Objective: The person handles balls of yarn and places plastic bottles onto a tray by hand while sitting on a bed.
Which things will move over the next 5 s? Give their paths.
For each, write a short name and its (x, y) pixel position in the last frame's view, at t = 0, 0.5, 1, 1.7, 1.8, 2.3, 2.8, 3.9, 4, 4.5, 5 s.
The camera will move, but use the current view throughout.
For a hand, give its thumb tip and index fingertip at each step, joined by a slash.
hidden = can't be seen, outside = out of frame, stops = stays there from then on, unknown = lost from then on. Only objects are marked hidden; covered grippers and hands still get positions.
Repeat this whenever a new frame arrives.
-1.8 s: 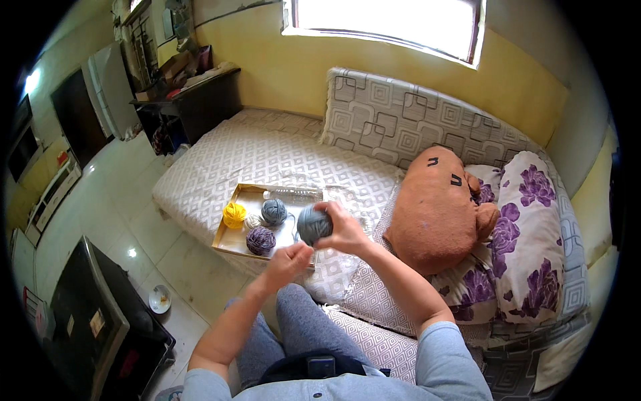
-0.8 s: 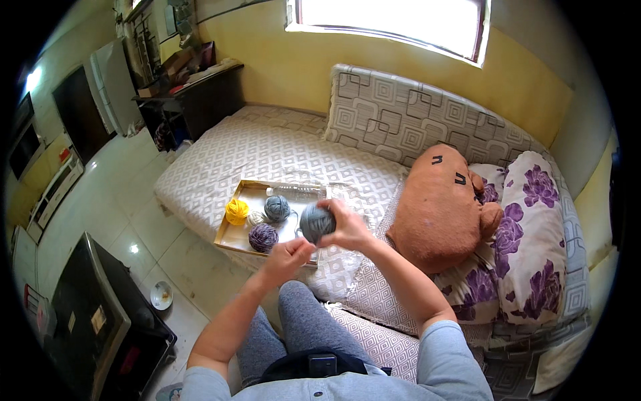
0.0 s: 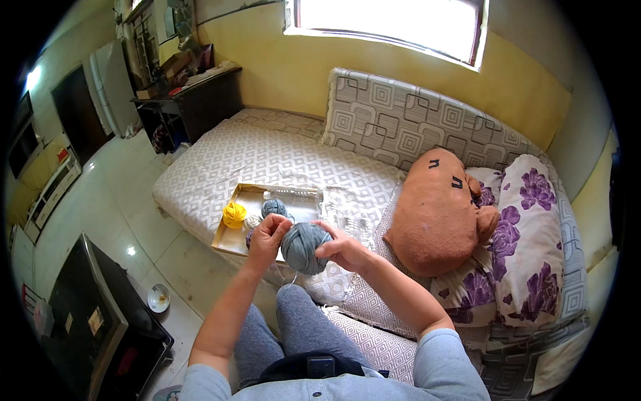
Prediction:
large gray-blue yarn ball: (306, 248) (299, 227) (300, 233) (312, 223) (320, 206) (326, 203) (323, 211) (320, 248) (319, 261) (324, 234) (322, 257)
left hand: (288, 223)/(292, 225) (306, 250)/(295, 214) (280, 242)/(294, 229) (312, 244)/(315, 252) (320, 251)/(322, 264) (317, 256)/(318, 268) (308, 250)/(309, 264) (307, 257)/(300, 271) (302, 250)/(295, 264) (310, 255)/(305, 271) (297, 236)/(291, 255)
right hand: (320, 251)/(305, 228) (306, 233)/(310, 212) (302, 254)/(308, 208) (325, 241)/(318, 197) (320, 231)/(327, 188) (324, 221)/(336, 181) (323, 236)/(329, 193) (323, 265)/(326, 231) (326, 275)/(323, 242) (324, 249)/(332, 216) (344, 266)/(317, 233)

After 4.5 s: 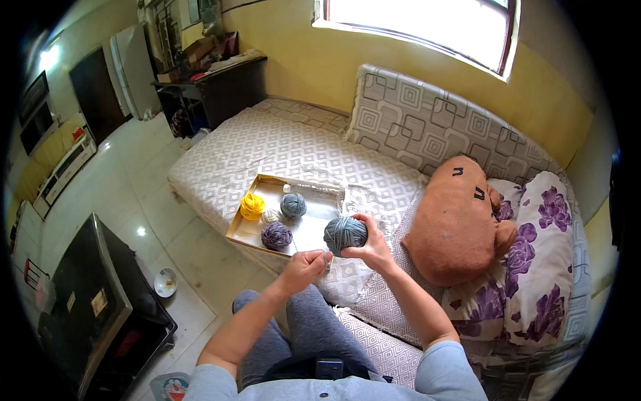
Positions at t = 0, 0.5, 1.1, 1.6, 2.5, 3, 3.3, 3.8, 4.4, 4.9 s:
large gray-blue yarn ball: (345, 236) (344, 261) (343, 269) (335, 270) (312, 230) (283, 212) (287, 212) (287, 212) (270, 197) (274, 196)
purple yarn ball: (276, 236) (276, 236) (276, 236) (276, 236) (266, 236) (246, 230) stops
clear plastic bottle: (350, 204) (350, 204) (350, 204) (350, 204) (350, 204) (350, 204) (341, 204) (306, 235) (309, 230) (293, 219)
left hand: (329, 256)/(322, 273) (317, 235)/(309, 255) (317, 246)/(311, 265) (329, 265)/(315, 270) (265, 251)/(257, 235) (248, 240)/(232, 224) (275, 250)/(269, 224) (293, 246)/(292, 227) (280, 222)/(269, 202) (294, 241)/(287, 219)
right hand: (343, 251)/(354, 217) (367, 272)/(339, 235) (368, 273)/(334, 247) (338, 286)/(336, 252) (305, 234)/(325, 220) (280, 222)/(291, 200) (317, 226)/(326, 196) (301, 249)/(316, 224) (306, 249)/(321, 229) (310, 240)/(324, 220)

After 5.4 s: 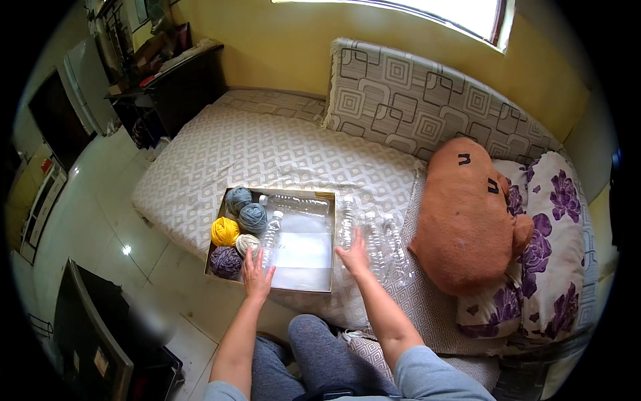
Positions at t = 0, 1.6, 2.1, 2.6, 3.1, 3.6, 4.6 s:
clear plastic bottle: (347, 231) (292, 240) (289, 241) (289, 241) (289, 241) (289, 241) (292, 235)
clear plastic bottle: (374, 249) (314, 241) stops
clear plastic bottle: (397, 251) (397, 251) (364, 260) (328, 234) (326, 230) (324, 219) (322, 222)
left hand: (273, 268)/(261, 249) (296, 269)/(286, 249) (319, 283)/(318, 260) (312, 281)/(304, 255) (290, 283)/(273, 255) (279, 273)/(255, 257) (271, 306)/(248, 287)
right hand: (336, 248)/(359, 228) (304, 261)/(324, 249) (365, 277)/(379, 252) (318, 249)/(342, 231) (314, 245)/(341, 226) (314, 236)/(340, 213) (287, 242)/(302, 218)

